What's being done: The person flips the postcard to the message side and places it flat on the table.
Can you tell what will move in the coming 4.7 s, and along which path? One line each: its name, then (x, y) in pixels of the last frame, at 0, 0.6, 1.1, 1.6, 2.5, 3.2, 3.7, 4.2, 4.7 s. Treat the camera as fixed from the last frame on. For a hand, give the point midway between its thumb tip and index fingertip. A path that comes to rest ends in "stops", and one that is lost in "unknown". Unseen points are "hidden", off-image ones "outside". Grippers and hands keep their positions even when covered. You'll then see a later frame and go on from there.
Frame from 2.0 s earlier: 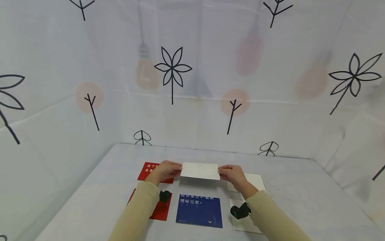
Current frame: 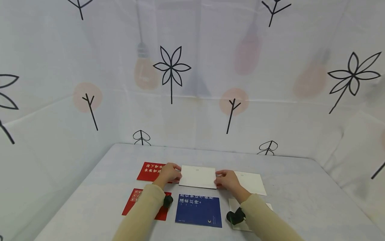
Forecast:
left hand: (186, 174) (186, 175) (187, 176) (186, 173) (185, 176) (186, 185) (183, 191) (183, 197) (184, 202)
right hand: (221, 179) (220, 179) (221, 180) (221, 179) (218, 182) (217, 190) (219, 195) (221, 201) (223, 206)

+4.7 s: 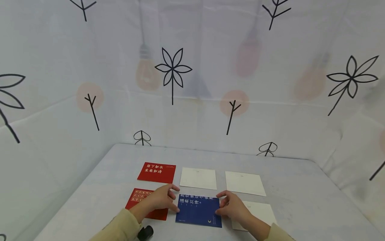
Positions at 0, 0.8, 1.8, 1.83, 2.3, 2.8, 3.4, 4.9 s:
blue postcard with white back: (199, 210) (198, 210) (199, 209) (198, 209) (198, 204) (199, 197) (199, 195) (196, 200)
left hand: (184, 202) (184, 205) (184, 203) (184, 203) (183, 198) (184, 197) (184, 195) (183, 194)
right hand: (223, 206) (223, 207) (224, 206) (224, 206) (224, 204) (225, 197) (226, 196) (223, 198)

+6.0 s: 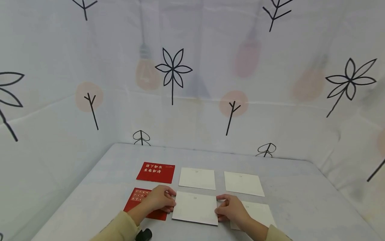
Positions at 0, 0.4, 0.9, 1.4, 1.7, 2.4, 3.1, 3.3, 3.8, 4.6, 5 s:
left hand: (182, 201) (182, 201) (182, 202) (182, 202) (182, 202) (180, 196) (170, 188) (168, 187) (163, 184) (153, 175) (150, 173)
right hand: (222, 207) (222, 208) (222, 208) (222, 208) (222, 208) (217, 200) (207, 193) (204, 192) (198, 189) (191, 182) (189, 179)

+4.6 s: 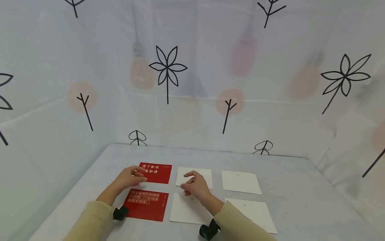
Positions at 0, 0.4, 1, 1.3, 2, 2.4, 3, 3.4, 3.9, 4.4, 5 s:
red postcard with white back: (153, 173) (153, 173) (153, 173) (153, 173) (153, 172) (153, 171) (153, 170) (151, 169) (151, 166) stops
left hand: (150, 176) (146, 173) (143, 169) (143, 169) (142, 170) (142, 170) (142, 169) (140, 167) (139, 165) stops
right hand: (188, 182) (185, 179) (179, 175) (178, 174) (173, 170) (173, 171) (173, 169) (172, 169) (172, 165) stops

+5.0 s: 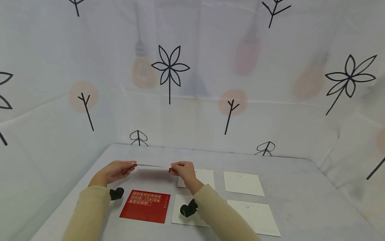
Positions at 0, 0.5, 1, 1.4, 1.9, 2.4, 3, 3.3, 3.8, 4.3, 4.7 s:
left hand: (140, 164) (140, 165) (139, 169) (139, 170) (140, 171) (141, 172) (141, 173) (141, 171) (140, 169) (140, 171) (139, 176)
right hand: (176, 166) (175, 167) (175, 167) (175, 170) (175, 174) (175, 176) (175, 176) (175, 176) (173, 175) (172, 178) (172, 183)

